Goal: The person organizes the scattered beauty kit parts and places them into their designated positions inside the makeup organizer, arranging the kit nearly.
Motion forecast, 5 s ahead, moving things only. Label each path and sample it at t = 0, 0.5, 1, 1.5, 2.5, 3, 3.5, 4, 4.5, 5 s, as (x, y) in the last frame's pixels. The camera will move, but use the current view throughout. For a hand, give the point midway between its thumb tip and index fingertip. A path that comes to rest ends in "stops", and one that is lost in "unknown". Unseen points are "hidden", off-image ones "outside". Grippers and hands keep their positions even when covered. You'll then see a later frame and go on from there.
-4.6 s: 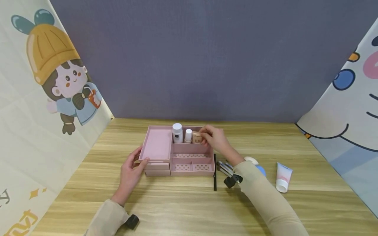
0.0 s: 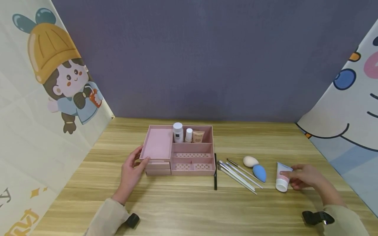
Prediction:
white, blue and pink tube: (283, 177) (281, 177) (280, 175) (279, 168) (273, 154) (265, 149) (253, 143) (239, 139) (229, 135) (222, 132)
right hand: (292, 172) (289, 169) (290, 167) (288, 160) (284, 147) (275, 144) (263, 140) (248, 136) (240, 132) (233, 130)

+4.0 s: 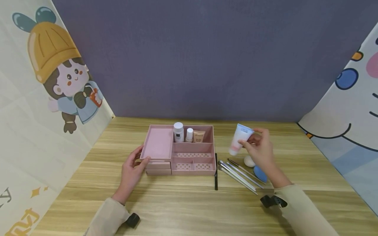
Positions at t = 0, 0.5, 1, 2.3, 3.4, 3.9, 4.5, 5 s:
white, blue and pink tube: (240, 139) (230, 135) (223, 132) (210, 133) (208, 135) stops
right hand: (249, 136) (241, 132) (233, 130) (218, 131) (213, 135) (215, 134) (221, 133) (226, 144)

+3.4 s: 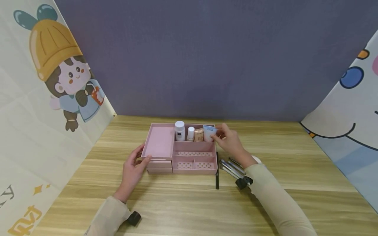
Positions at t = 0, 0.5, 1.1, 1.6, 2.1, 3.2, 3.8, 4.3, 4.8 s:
black makeup pencil: (217, 170) (217, 170) (217, 170) (217, 170) (217, 170) (219, 172) (222, 171) (226, 161) (227, 151)
right hand: (215, 134) (216, 133) (223, 132) (227, 144) (224, 164) (220, 178) (225, 177) (228, 169) (228, 159)

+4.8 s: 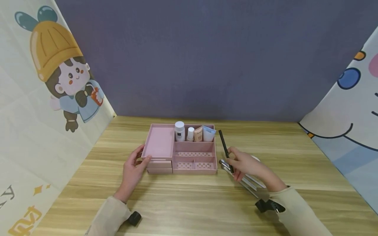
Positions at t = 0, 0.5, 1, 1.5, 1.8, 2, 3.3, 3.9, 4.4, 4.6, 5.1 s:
black makeup pencil: (226, 151) (220, 146) (210, 147) (202, 150) (199, 149) (198, 149) (194, 154) stops
right hand: (227, 159) (224, 155) (218, 154) (210, 154) (207, 154) (206, 154) (203, 152) (211, 148) (229, 147) (236, 149) (250, 151)

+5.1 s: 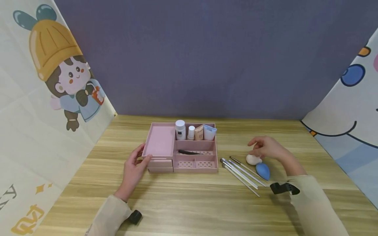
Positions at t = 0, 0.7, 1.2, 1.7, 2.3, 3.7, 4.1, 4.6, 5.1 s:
cream makeup sponge: (254, 159) (253, 158) (253, 158) (246, 155) (234, 154) (210, 159) (201, 161) (191, 161) (186, 162)
right hand: (251, 150) (252, 155) (251, 156) (247, 155) (237, 153) (212, 159) (203, 162) (193, 161) (188, 163)

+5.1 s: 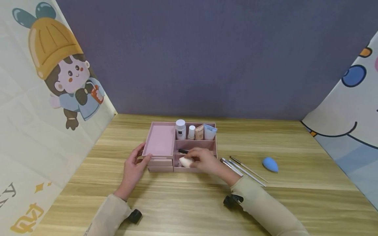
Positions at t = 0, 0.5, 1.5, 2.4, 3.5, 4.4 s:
right hand: (188, 163) (189, 164) (208, 157) (237, 151) (271, 156) (270, 161)

